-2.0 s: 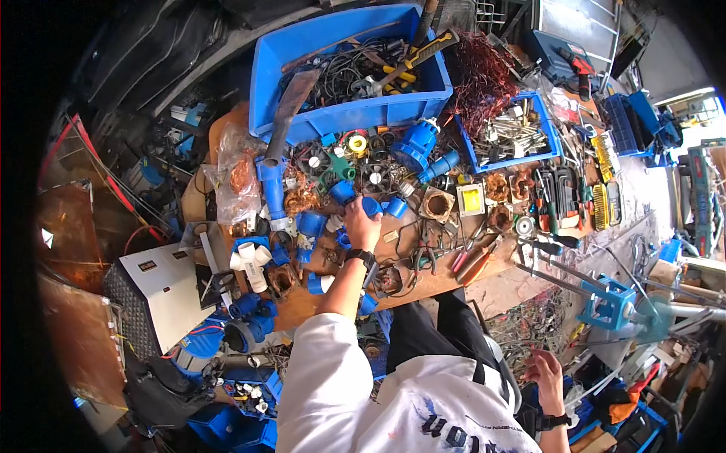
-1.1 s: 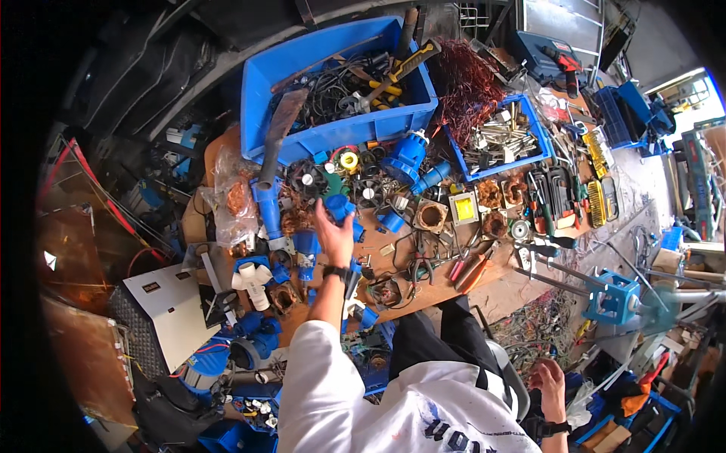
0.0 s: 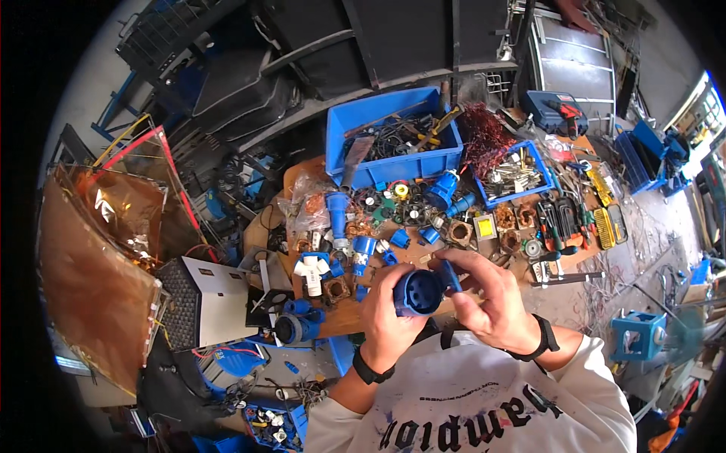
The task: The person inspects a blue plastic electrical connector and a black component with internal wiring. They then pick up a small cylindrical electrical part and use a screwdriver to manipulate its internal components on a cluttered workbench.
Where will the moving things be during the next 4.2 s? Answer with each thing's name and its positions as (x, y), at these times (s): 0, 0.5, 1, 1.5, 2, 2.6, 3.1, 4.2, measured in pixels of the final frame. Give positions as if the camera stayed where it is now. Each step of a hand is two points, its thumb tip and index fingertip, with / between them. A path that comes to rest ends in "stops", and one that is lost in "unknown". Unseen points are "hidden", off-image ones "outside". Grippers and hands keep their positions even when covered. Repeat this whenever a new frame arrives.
blue plastic socket connector with hinged lid: (419, 292) (421, 323) (415, 335) (416, 338) (420, 333) (417, 338) (433, 320) (409, 286)
left hand: (431, 291)/(408, 265) (455, 310)/(411, 293) (460, 324)/(408, 302) (453, 325)/(406, 310) (453, 326)/(408, 302) (448, 332)/(405, 307) (459, 333)/(419, 289) (396, 298)/(412, 261)
right hand: (452, 296)/(446, 255) (528, 307)/(480, 265) (530, 311)/(475, 277) (529, 320)/(478, 279) (527, 316)/(471, 269) (488, 361)/(464, 294) (450, 353)/(457, 291) (436, 329)/(454, 269)

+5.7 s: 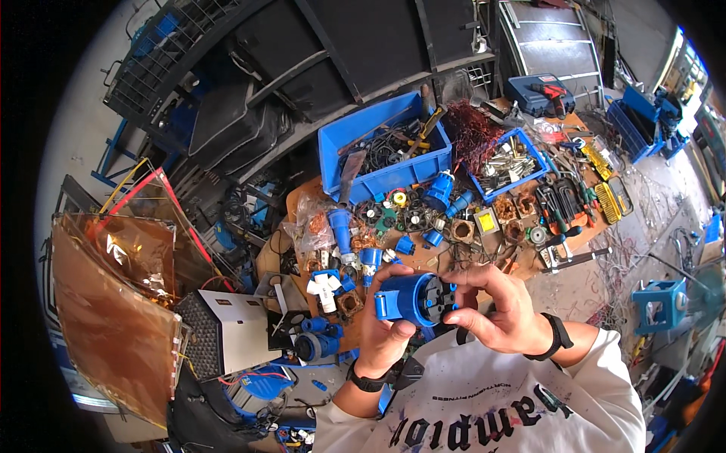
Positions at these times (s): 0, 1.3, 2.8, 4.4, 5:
blue plastic socket connector with hinged lid: (413, 300) (419, 328) (419, 334) (436, 334) (435, 332)
left hand: (409, 330)/(402, 265) (447, 352)/(413, 304) (390, 339)/(425, 291) (395, 331)/(444, 300) (396, 311)/(455, 307)
right hand: (445, 323)/(448, 278) (441, 344)/(445, 289) (445, 358)/(441, 306) (465, 327)/(456, 302) (465, 310)/(458, 301)

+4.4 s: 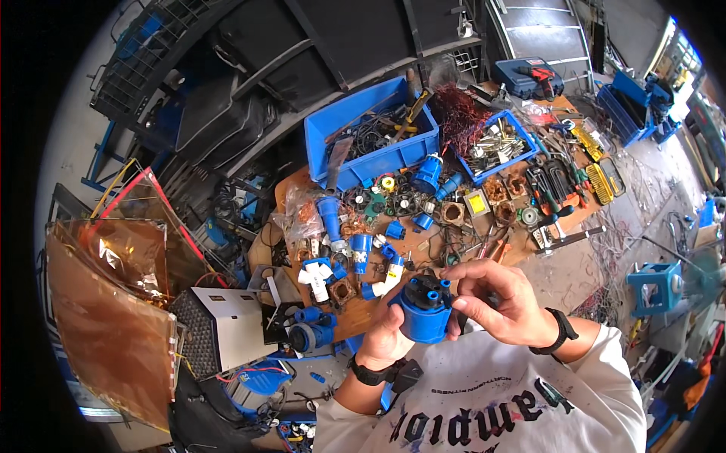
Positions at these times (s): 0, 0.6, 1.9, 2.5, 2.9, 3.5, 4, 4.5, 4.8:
blue plastic socket connector with hinged lid: (425, 309) (425, 309) (384, 211) (388, 197) stops
black square fan frame with copper coil: hidden hidden (424, 278) (424, 278) (425, 279) (436, 252) (537, 220) (579, 212) (595, 218)
left hand: (385, 311)/(435, 278) (385, 290)/(446, 285) (386, 209)/(381, 213) (420, 291)/(414, 285) (432, 294)/(419, 271) (449, 272)/(419, 236) (556, 249)/(498, 189) (572, 228)/(552, 201) (591, 232)/(568, 204)
right hand: (457, 304)/(447, 277) (457, 286)/(449, 277) (587, 314)/(585, 314) (565, 294)/(562, 293) (555, 301)/(553, 299) (524, 286)/(521, 279) (561, 221)/(534, 213) (602, 211)/(573, 201) (613, 210)/(584, 203)

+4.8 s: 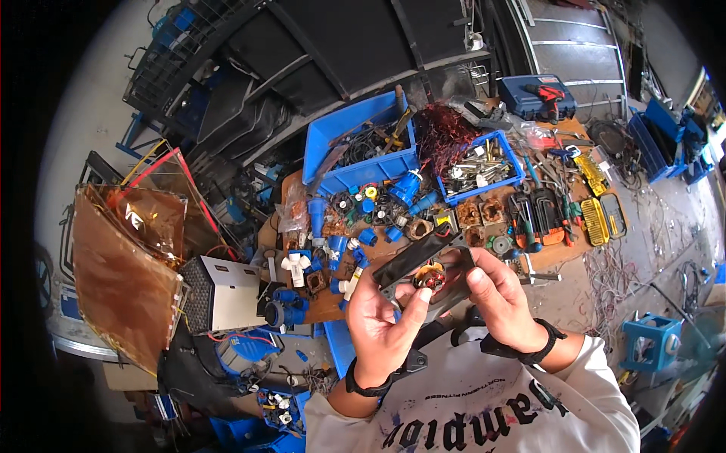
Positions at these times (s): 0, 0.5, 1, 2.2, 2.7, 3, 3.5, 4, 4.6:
black square fan frame with copper coil: (428, 277) (448, 287) (453, 289) (454, 272) (455, 273) (455, 275) (456, 274) (449, 279) (453, 284)
left hand: (427, 290)/(402, 257) (449, 306)/(424, 274) (448, 304)/(428, 273) (431, 295)/(434, 284) (432, 292)/(436, 284) (429, 292)/(435, 283) (431, 294)/(435, 285) (422, 290)/(428, 283) (417, 299)/(422, 294)
right hand: (473, 273)/(445, 257) (489, 281)/(461, 263) (494, 287)/(467, 266) (482, 301)/(475, 268) (475, 313)/(476, 275) (474, 315)/(476, 280) (471, 310)/(476, 273) (468, 314)/(472, 279) (474, 317)/(476, 282)

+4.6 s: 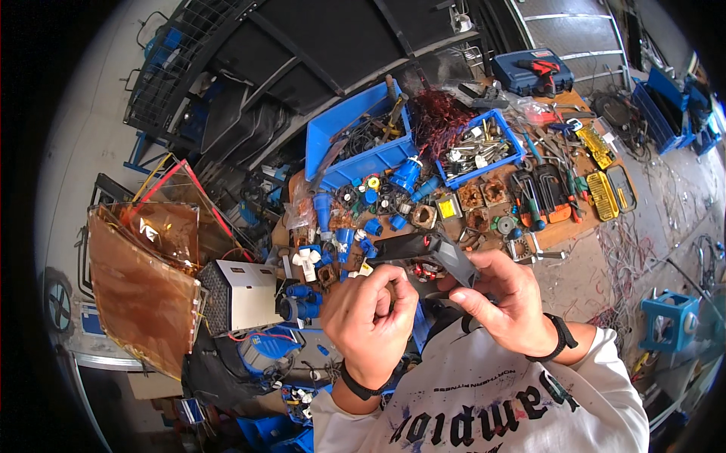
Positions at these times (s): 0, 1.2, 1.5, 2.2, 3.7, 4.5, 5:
black square fan frame with copper coil: (424, 264) (419, 282) (419, 279) (422, 282) (426, 261) (364, 314) (340, 301)
left hand: (395, 282)/(395, 275) (402, 299)/(406, 298) (406, 302)/(403, 299) (422, 298)/(416, 290) (422, 283)/(416, 273) (370, 311)/(374, 312) (344, 308)/(344, 310)
right hand: (451, 298)/(453, 262) (474, 292)/(457, 262) (475, 284)/(456, 260) (473, 284)/(452, 268) (468, 269)/(453, 258) (437, 274)/(441, 272) (442, 284)/(449, 281)

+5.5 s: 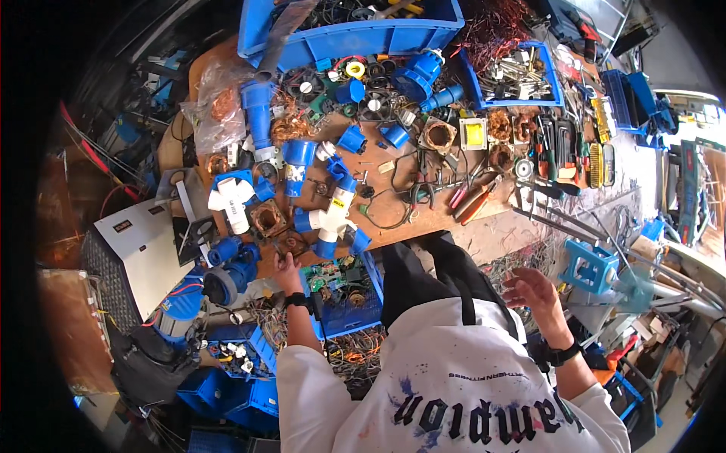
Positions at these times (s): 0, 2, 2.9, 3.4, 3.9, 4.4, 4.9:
small black cylindrical electrical part: (365, 191) (528, 330) (402, 259) (362, 207) (361, 191) (393, 172) (393, 172)
left hand: (288, 253)/(278, 252) (534, 351)/(541, 344) (420, 251)/(410, 251) (371, 194)/(370, 207) (370, 183)/(372, 194) (429, 204)/(428, 194) (453, 178)/(447, 169)
right hand: (521, 282)/(514, 272) (560, 356)/(550, 342) (541, 282)/(530, 276) (540, 291)/(531, 287) (545, 287)/(536, 284) (544, 284)/(536, 281) (559, 276)/(552, 275)

